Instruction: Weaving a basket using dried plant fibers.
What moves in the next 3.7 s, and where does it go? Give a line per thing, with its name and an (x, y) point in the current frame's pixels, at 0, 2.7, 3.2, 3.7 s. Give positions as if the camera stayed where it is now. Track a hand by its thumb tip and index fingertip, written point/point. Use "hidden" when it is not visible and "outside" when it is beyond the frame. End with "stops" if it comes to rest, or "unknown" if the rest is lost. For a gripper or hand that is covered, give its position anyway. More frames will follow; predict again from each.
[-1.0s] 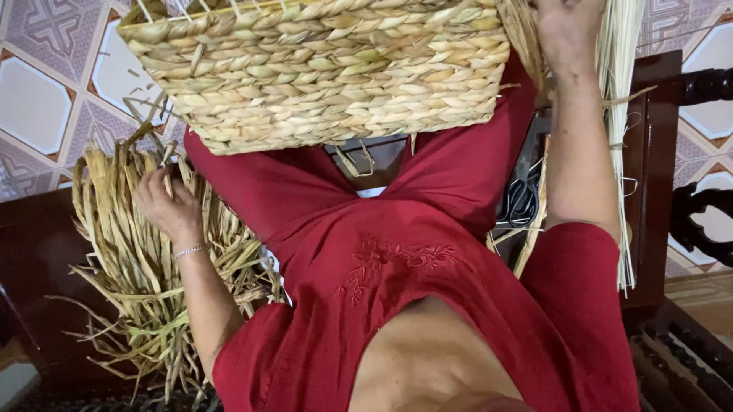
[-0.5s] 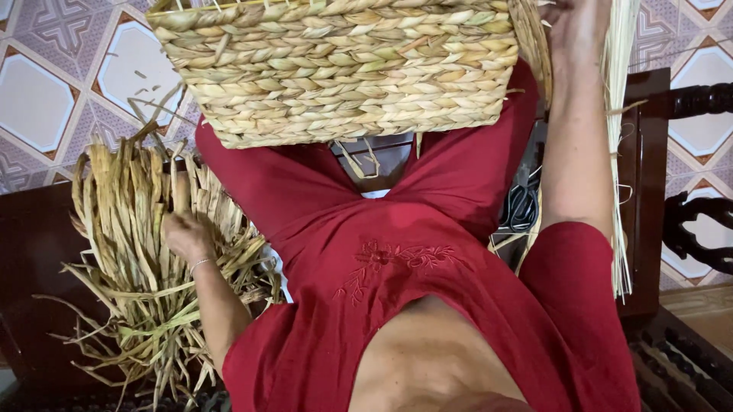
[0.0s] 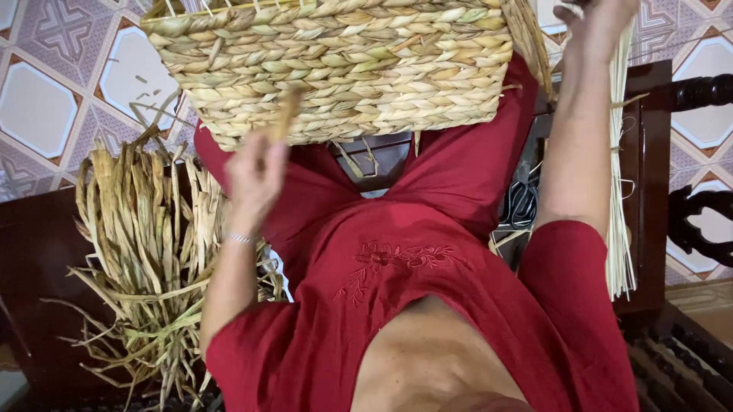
woven rectangular basket: (338, 69) (353, 48) stops

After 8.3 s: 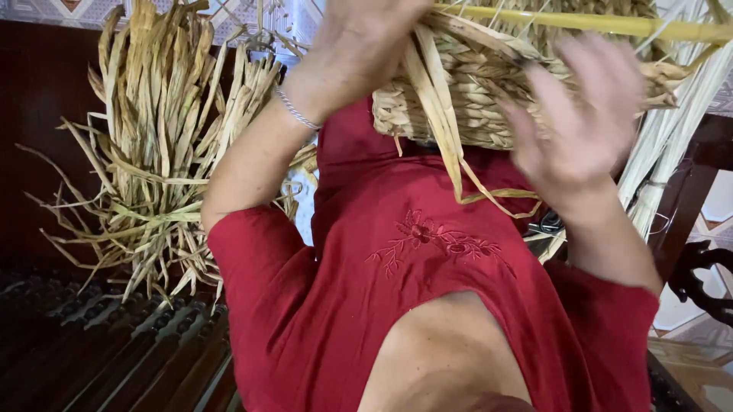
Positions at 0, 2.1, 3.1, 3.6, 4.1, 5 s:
woven rectangular basket: (510, 80) hidden (515, 84) (528, 83) (531, 83) (533, 76)
long dried fiber strand: (444, 109) (437, 86) (551, 71) (516, 36) (526, 37) (534, 40)
thin dried fiber strand: (435, 126) hidden (491, 133) (479, 154) (492, 147) (482, 96)
right hand: (506, 93)/(537, 64) (436, 108)/(452, 95) (509, 30)/(509, 26) (489, 24)/(529, 29) (538, 50)/(565, 57) (530, 118)/(525, 89)

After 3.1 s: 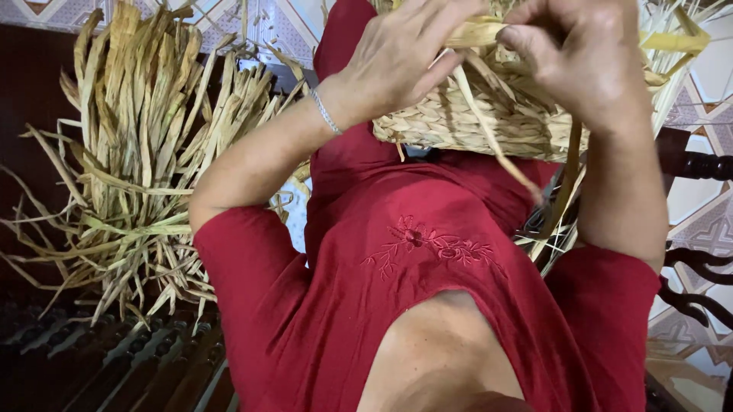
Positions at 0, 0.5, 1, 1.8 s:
long dried fiber strand: (550, 80) (517, 45) (524, 47) (528, 51)
thin dried fiber strand: (490, 137) (478, 158) (488, 151) (478, 102)
left hand: (449, 59)/(462, 24) (435, 61)/(436, 57) (475, 33)/(470, 23) (467, 31)/(456, 39)
right hand: (512, 39)/(513, 35) (491, 32)/(529, 39) (534, 61)/(558, 68) (524, 124)/(523, 97)

